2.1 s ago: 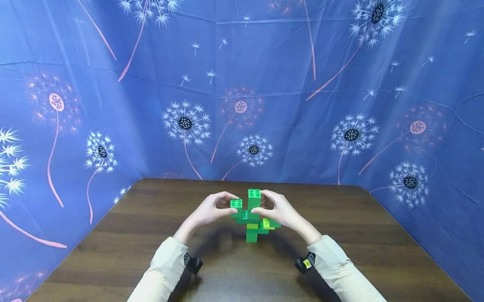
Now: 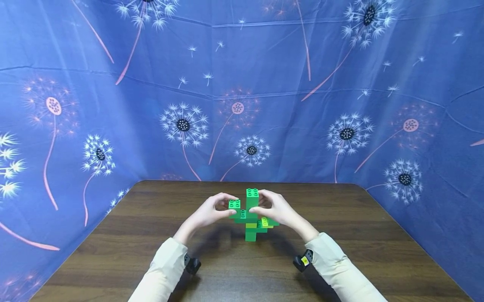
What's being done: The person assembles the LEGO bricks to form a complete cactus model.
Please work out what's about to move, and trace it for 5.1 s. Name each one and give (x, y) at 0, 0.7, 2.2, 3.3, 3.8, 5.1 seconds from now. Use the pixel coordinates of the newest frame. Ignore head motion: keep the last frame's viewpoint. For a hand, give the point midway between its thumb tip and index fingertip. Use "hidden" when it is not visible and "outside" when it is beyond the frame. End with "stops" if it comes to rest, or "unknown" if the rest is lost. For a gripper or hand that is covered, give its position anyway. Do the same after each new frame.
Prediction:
right hand: (255, 206) (255, 207) (269, 221) (270, 219) (271, 216) (271, 223)

